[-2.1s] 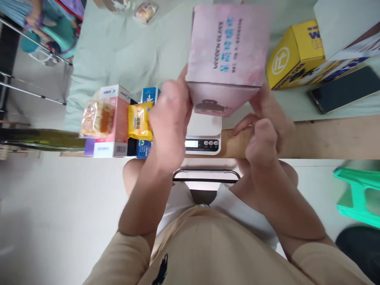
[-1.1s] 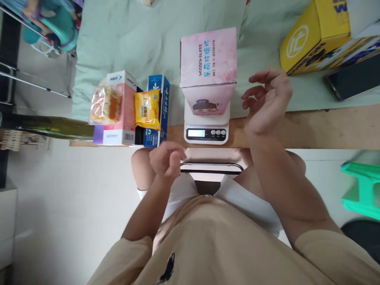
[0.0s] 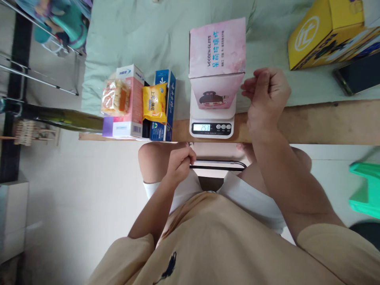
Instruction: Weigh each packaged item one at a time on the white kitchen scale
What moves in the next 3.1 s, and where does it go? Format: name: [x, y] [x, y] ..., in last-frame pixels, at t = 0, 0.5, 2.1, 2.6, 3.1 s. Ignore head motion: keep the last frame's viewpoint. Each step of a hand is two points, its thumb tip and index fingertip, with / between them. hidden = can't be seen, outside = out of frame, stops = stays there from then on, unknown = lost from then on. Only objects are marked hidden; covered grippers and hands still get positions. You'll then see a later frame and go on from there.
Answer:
pink glass cup box: [217, 63] [217, 63] outside [124, 32] [132, 39]
right hand: [262, 68]/[255, 76] [264, 67]/[265, 65] outside outside/[120, 8] outside/[139, 14]

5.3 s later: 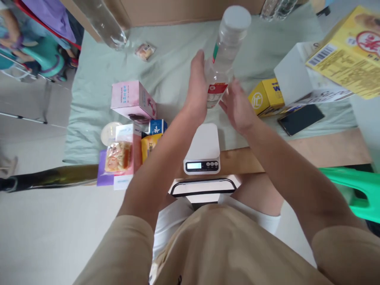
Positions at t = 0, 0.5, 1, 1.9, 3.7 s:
clear bottle with white cap and red label: [224, 59] [201, 128] [205, 128] [205, 128] [181, 81]
left hand: [194, 54]/[223, 60] [174, 123]/[203, 122] [179, 153]/[189, 128] [184, 196]/[186, 193] [146, 195]/[168, 192]
right hand: [229, 78]/[212, 73] [216, 138]/[202, 117] unknown

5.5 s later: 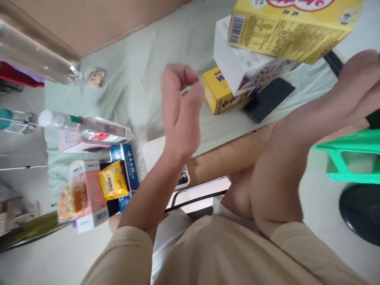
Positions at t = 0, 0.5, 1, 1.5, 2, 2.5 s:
yellow cartoon puff snack box: [291, 28] [223, 75] [150, 126] [162, 153] stops

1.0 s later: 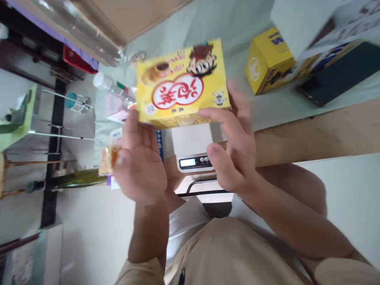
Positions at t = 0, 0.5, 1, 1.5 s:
yellow cartoon puff snack box: [183, 83] [180, 131] [183, 134] [185, 133]
left hand: [97, 140]/[127, 100] [156, 171]/[157, 148] [165, 171]/[161, 151] unknown
right hand: [212, 138]/[195, 106] [201, 167]/[194, 155] [202, 161]/[201, 147] [238, 126]/[232, 122]

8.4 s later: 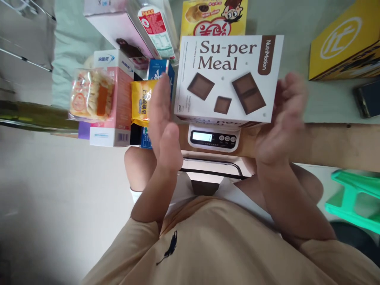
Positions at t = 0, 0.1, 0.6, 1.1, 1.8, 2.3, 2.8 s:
white Su-per Meal box: [228, 82] [228, 82] [228, 82] [229, 76] hidden outside outside
left hand: [175, 125]/[170, 85] [160, 160]/[146, 125] [167, 136]/[170, 156] [186, 130]/[167, 96] [224, 57]/[219, 14] unknown
right hand: [299, 110]/[290, 77] [330, 104]/[316, 78] [347, 94]/[318, 86] [271, 102]/[277, 85] [334, 55]/outside [276, 14]/outside [252, 49]/[279, 9]

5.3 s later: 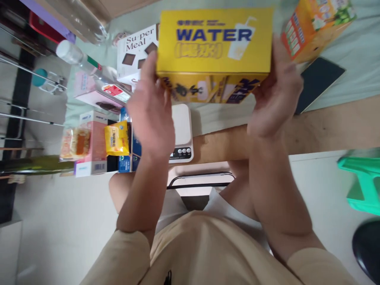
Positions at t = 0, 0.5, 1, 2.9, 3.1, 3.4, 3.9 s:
yellow WATER box: [214, 55] [153, 114] [156, 117] [156, 117] [156, 117] [154, 116] [166, 107]
left hand: [148, 67]/[169, 52] [87, 150]/[119, 122] [61, 191]/[100, 152] [86, 193]/[129, 186] [97, 177]/[124, 162] [123, 148]/[121, 128] [138, 149]/[139, 120]
right hand: [285, 63]/[260, 29] [193, 123]/[180, 99] [211, 106]/[204, 111] unknown

